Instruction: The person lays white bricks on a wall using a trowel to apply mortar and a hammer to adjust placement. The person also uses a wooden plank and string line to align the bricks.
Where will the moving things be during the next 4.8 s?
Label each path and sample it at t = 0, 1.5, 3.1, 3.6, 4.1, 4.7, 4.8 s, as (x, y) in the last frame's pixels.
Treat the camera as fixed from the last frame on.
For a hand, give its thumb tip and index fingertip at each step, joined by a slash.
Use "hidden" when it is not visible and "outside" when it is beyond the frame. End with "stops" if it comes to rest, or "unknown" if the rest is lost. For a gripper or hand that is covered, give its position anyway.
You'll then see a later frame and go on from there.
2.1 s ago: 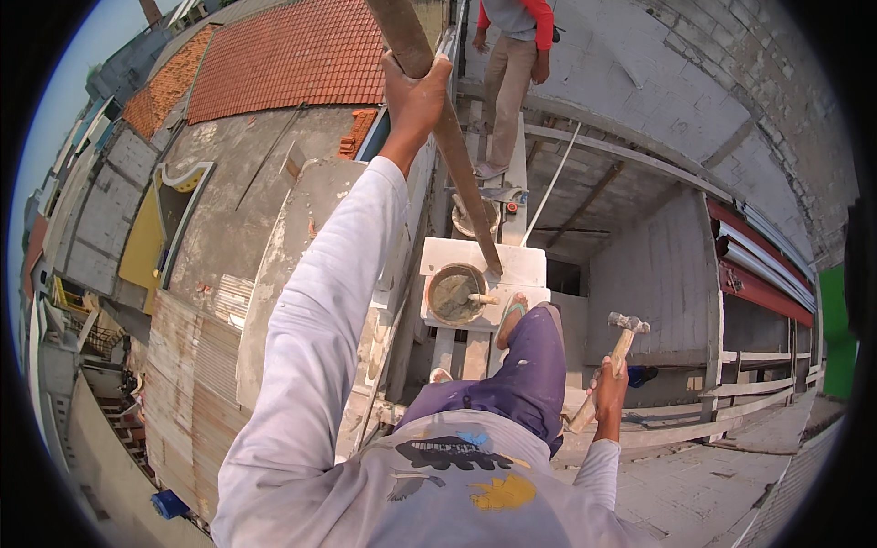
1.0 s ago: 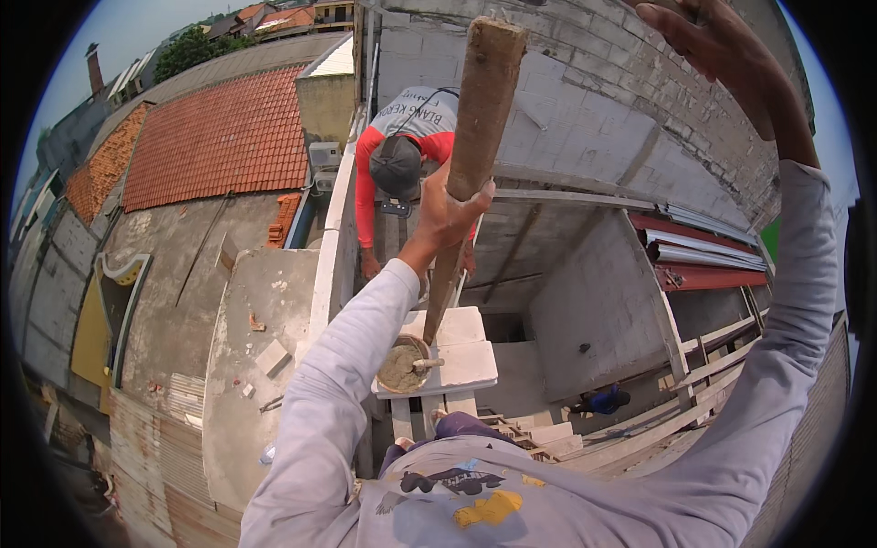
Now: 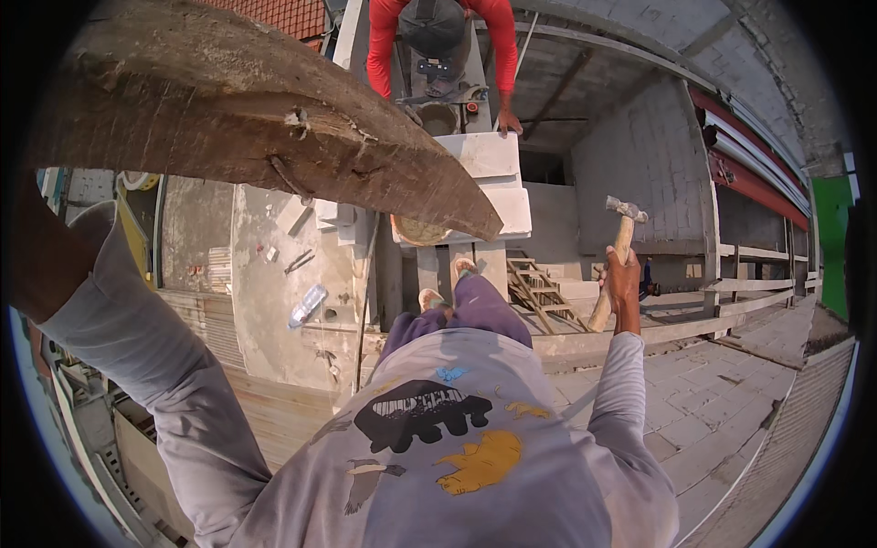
long brown wooden plank: (260, 116) (300, 291) (174, 450) (220, 457) (232, 472) (246, 515) (249, 515)
hammer with wooden handle: (619, 253) (479, 226) stops
right hand: (609, 248)/(611, 251) (498, 219)/(501, 210) unknown

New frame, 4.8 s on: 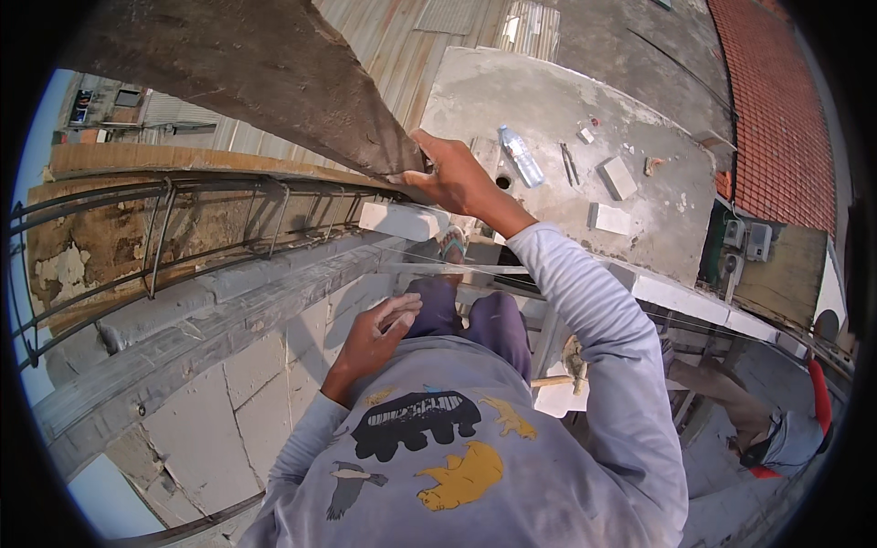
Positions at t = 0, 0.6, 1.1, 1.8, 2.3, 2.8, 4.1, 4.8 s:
long brown wooden plank: (274, 79) (237, 242) (252, 266) (230, 174) (221, 193) (229, 242) (213, 244) (215, 163)
left hand: (406, 315)/(410, 295) (357, 303)/(360, 299) (353, 309)/(358, 307) (316, 307)/(315, 296) (279, 265)/(284, 250) (281, 247)/(267, 230) (271, 220)/(233, 203) (254, 190)/(211, 171)
right hand: (400, 180)/(404, 143) (375, 213)/(375, 186) (374, 219)/(372, 192) (382, 200)/(374, 174) (380, 202)/(369, 175) (369, 212)/(354, 182) (368, 210)/(362, 185) (373, 199)/(375, 183)

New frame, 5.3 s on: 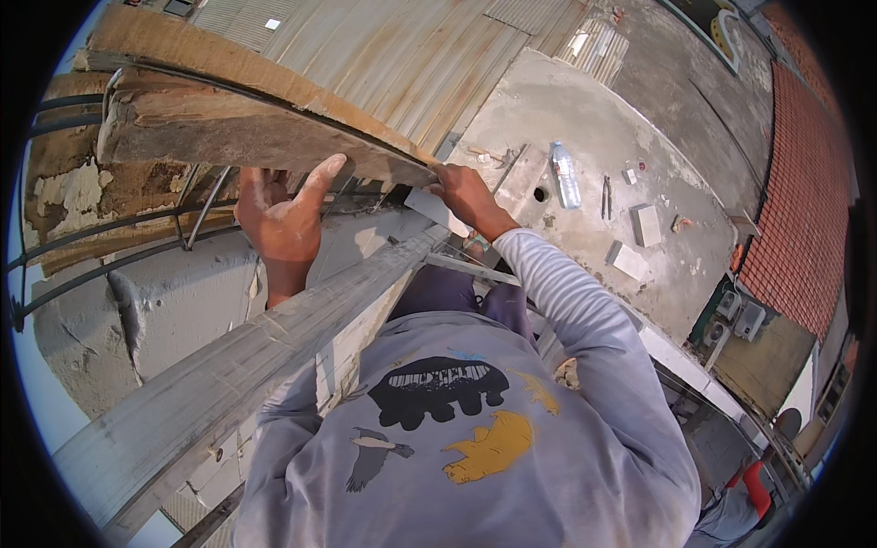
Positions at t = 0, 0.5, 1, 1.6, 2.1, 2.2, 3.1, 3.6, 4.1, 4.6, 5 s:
long brown wooden plank: (260, 137) (291, 194) (295, 226) (304, 226) (293, 220) (273, 216) (280, 110) (282, 110) (292, 107) (295, 99) (287, 107)
left hand: (328, 168)/(289, 136) (285, 175)/(251, 158) (280, 206)/(248, 189) (280, 207)/(246, 187) (293, 193)/(254, 168) (302, 187)/(259, 158) (291, 158)/(276, 141) (301, 164)/(272, 139) (310, 161)/(277, 142) (331, 149)/(289, 136) (323, 149)/(290, 134)
right hand: (428, 189)/(437, 176) (413, 196)/(425, 173) (426, 208)/(441, 186) (425, 208)/(440, 186) (426, 206)/(439, 191) (426, 205)/(440, 188) (427, 186)/(436, 171) (426, 184)/(436, 169) (426, 182)/(437, 167) (442, 174)/(448, 154) (471, 191)/(477, 172)

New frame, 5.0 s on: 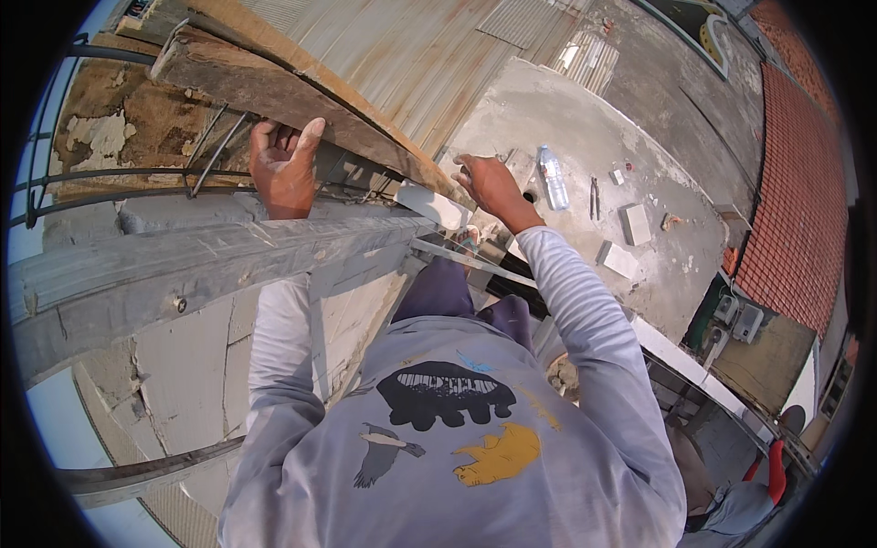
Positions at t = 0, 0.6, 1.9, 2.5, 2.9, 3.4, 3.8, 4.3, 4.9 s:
long brown wooden plank: (288, 99) (319, 176) (303, 107) (333, 122) stops
left hand: (319, 124)/(291, 112) (287, 169)/(257, 154) (317, 131)/(294, 112) (307, 167)/(296, 146) (341, 231)/(317, 205) (364, 230)/(354, 216) (384, 269)/(374, 251) (370, 279)/(369, 269) (329, 177)/(312, 162)
right hand: (455, 178)/(461, 161) (406, 192)/(418, 179) (501, 213)/(504, 198) (547, 309)/(551, 297) (530, 391)/(530, 387) (512, 398)/(509, 399) (512, 391)/(511, 390) (508, 398)/(507, 398) (494, 376)/(496, 372)

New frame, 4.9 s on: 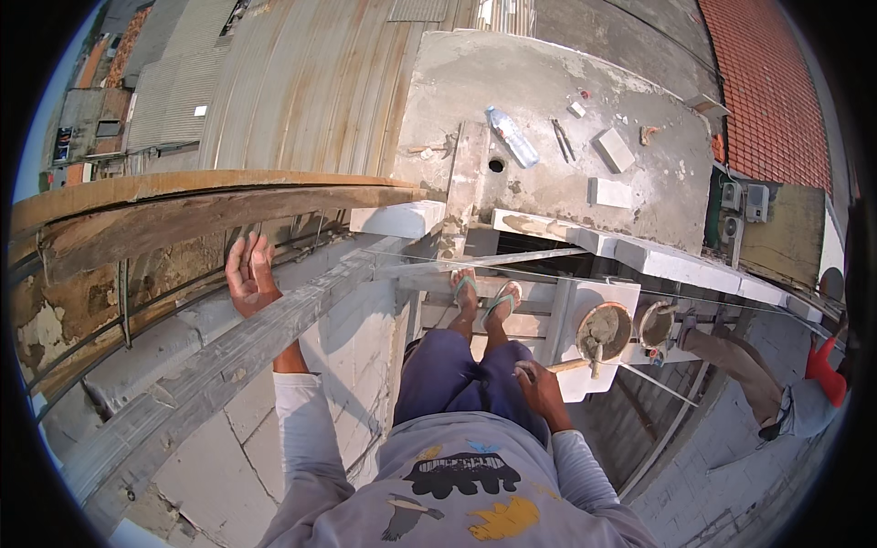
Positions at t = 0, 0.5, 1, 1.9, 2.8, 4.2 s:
long brown wooden plank: (206, 216) (196, 225) (194, 198) (221, 240) (228, 236) (205, 226)
left hand: (255, 252)/(237, 241) (252, 215)/(213, 216) (257, 199)/(226, 200) (259, 247)/(221, 238) (243, 249)/(213, 241) (252, 206)/(228, 195)
right hand: (520, 371)/(521, 365) (515, 364)/(517, 359) (554, 331)/(557, 333) (401, 248)/(399, 221) (335, 222)/(329, 177) (558, 244)/(563, 213)

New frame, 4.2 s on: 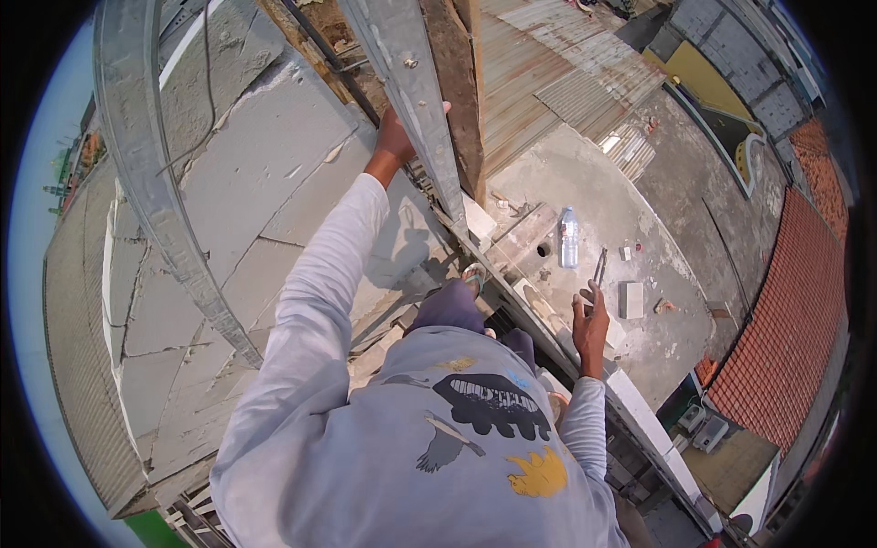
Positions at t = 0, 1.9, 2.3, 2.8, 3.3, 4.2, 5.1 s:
long brown wooden plank: (459, 89) (456, 118) stops
left hand: (447, 113)/(430, 95) (415, 341)/(413, 340) (412, 318)/(411, 317) (407, 335)/(404, 329) (401, 330)/(400, 325) (412, 316)/(409, 307) (306, 366)/(292, 372)
right hand: (578, 298)/(592, 282) (577, 344)/(585, 329) (573, 343)/(581, 329) (551, 355)/(557, 341) (532, 371)/(539, 360) (524, 373)/(524, 372) (451, 308)/(441, 306)

